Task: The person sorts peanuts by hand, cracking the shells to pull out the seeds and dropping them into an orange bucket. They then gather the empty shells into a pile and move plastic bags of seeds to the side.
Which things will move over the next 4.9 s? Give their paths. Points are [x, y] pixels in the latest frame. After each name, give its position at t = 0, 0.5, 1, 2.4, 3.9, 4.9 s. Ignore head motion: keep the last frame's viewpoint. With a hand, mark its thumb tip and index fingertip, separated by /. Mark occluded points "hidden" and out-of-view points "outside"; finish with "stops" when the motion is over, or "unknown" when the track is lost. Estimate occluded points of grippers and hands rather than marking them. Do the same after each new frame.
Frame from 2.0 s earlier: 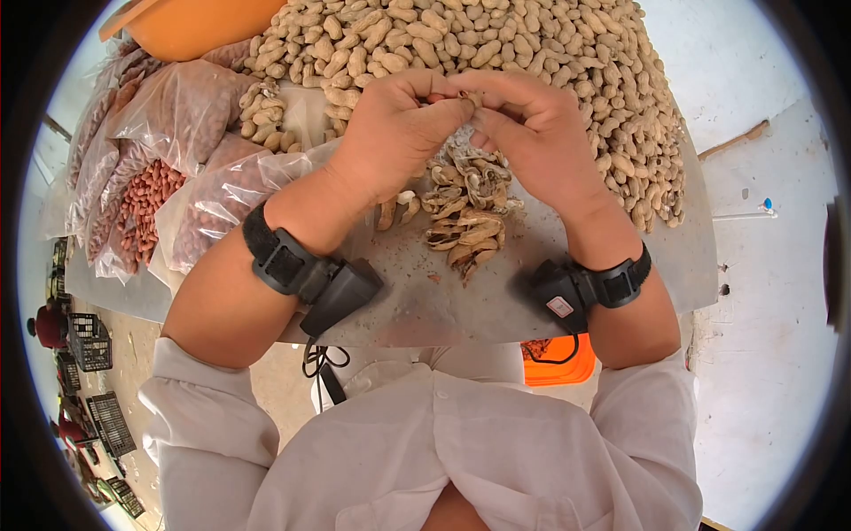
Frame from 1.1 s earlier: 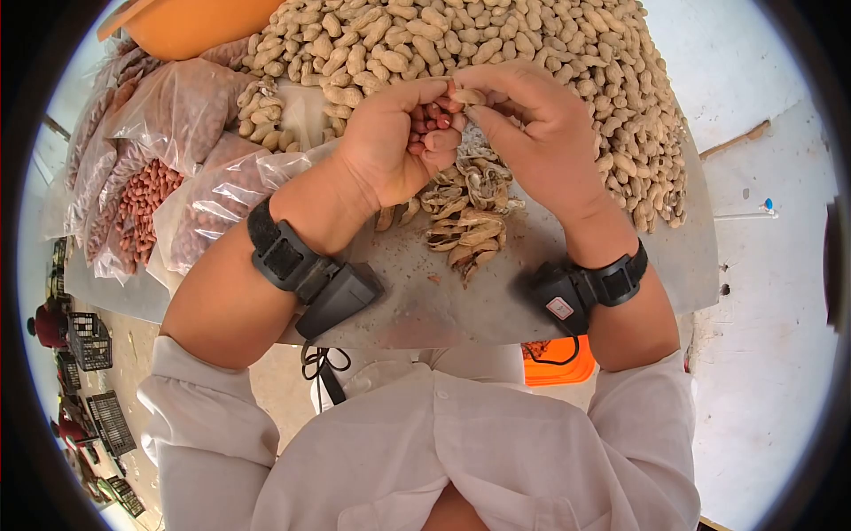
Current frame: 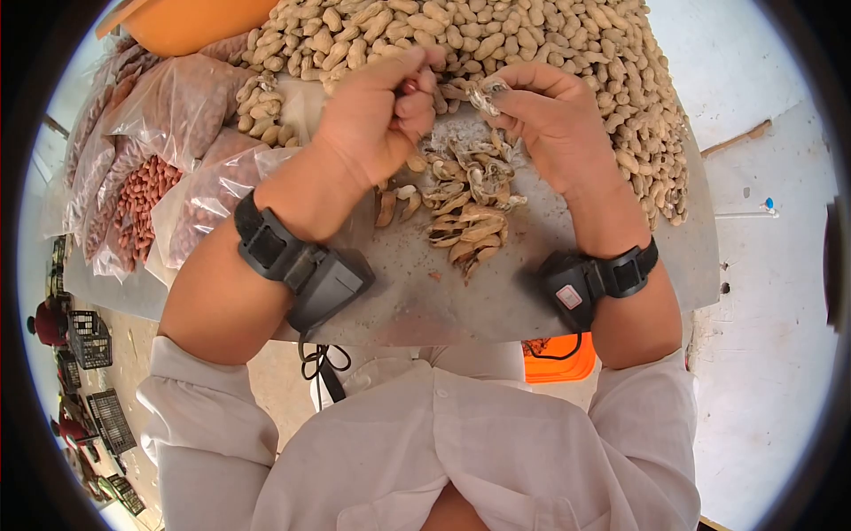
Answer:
peanut pod: hidden hidden [452, 100] [469, 84] [464, 78] [465, 136]
handful of red peanut seeds: [408, 88] [377, 74] [394, 88] [431, 88] [430, 108] [381, 41]
left hand: [418, 50]/[441, 58] [384, 36]/[409, 40] [410, 45]/[428, 50] [469, 91]/[470, 80] [433, 68]/[457, 89] [392, 1]/[410, 1]
right hand: [499, 96]/[487, 86] [464, 165]/[446, 149] [467, 121]/[464, 109] [485, 100]/[480, 85] [484, 94]/[484, 76] [498, 133]/[480, 119]

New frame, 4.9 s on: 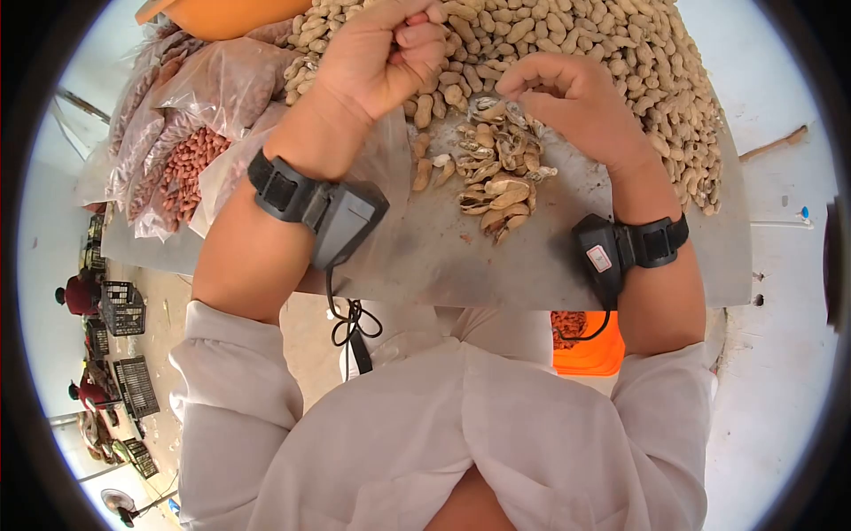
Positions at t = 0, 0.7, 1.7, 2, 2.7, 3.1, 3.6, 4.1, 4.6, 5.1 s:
clear plastic bag of peanut seeds: [239, 175] [303, 210] [225, 174] [227, 178] [228, 169] [234, 162] [236, 189] [268, 183] stops
bunch of empty peanut shells: [499, 170] [499, 170] [499, 170] [499, 170] [499, 170] [468, 187] [474, 184] [479, 183] [502, 166] [551, 116]
left hand: outside outside [290, 211]/[292, 195] [340, 201]/[339, 194] [317, 196]/[316, 190] [328, 196]/[314, 191] [343, 264]/[350, 247] [348, 299]/[345, 264] [357, 280]/[345, 236] [371, 270]/[360, 228]
right hand: [525, 104]/[508, 92] [393, 142]/[379, 137] [267, 127]/[276, 123] [256, 132]/[268, 130] [410, 197]/[385, 173] [453, 226]/[427, 159] [454, 224]/[430, 146] [461, 209]/[449, 171] [477, 182]/[482, 166] [530, 135]/[531, 118]

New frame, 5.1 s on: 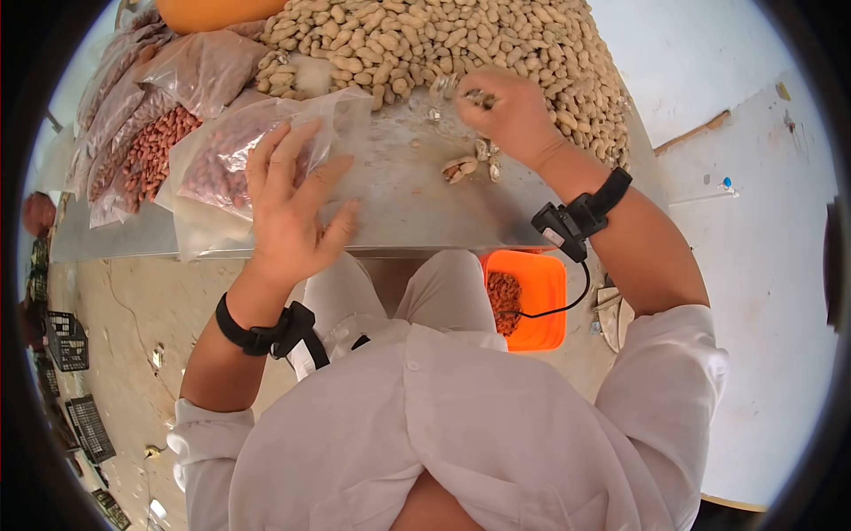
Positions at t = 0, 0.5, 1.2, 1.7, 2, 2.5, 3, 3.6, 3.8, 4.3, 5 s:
bunch of empty peanut shells: [479, 100] [671, 231] hidden hidden hidden hidden hidden hidden hidden hidden hidden
few peanut shell scraps: [472, 165] [472, 165] [472, 165] [472, 165] [472, 165] [472, 151] [458, 147] [450, 157] [467, 172] [554, 200] [628, 239]
right hand: [465, 104]/[466, 92] [677, 226]/[671, 219] [556, 301]/[560, 299] [621, 280]/[618, 281] [553, 186]/[547, 141] [480, 167]/[475, 111] [478, 110]/[461, 100] [433, 171]/[425, 141] [464, 177]/[457, 164] [541, 198]/[544, 188] [619, 226]/[627, 228]

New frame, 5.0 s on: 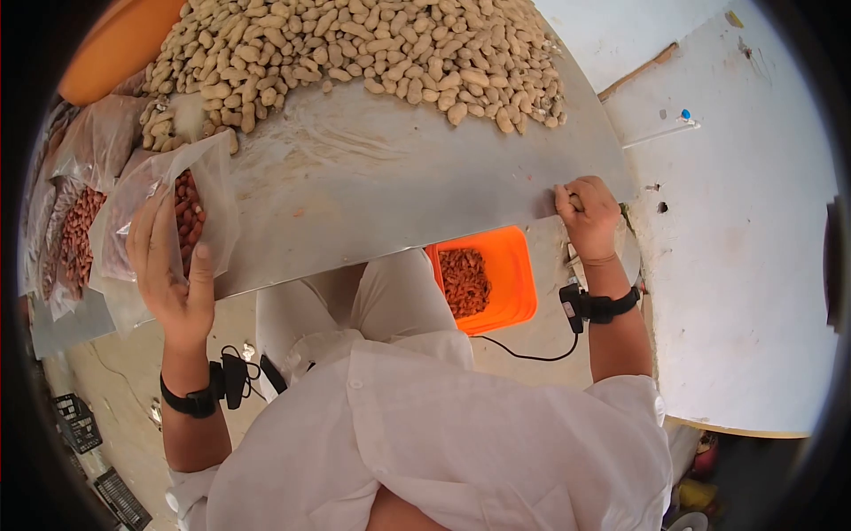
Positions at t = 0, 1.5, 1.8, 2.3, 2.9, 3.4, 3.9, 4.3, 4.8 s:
left hand: [199, 239]/[171, 194] [177, 78]/[201, 14] [291, 39]/[307, 22] [296, 75]/[306, 64] [312, 93]/[321, 67] [304, 93]/[303, 81] [337, 123]/[346, 105] [316, 69]/[320, 50] [314, 54]/[322, 53]
right hand: [561, 189]/[571, 190] [482, 90]/[467, 46] [427, 81]/[417, 36] [350, 65]/[329, 19] [349, 102]/[353, 85] [412, 94]/[414, 87] [380, 75]/[381, 64] [345, 48]/[339, 33] [332, 66]/[331, 46]

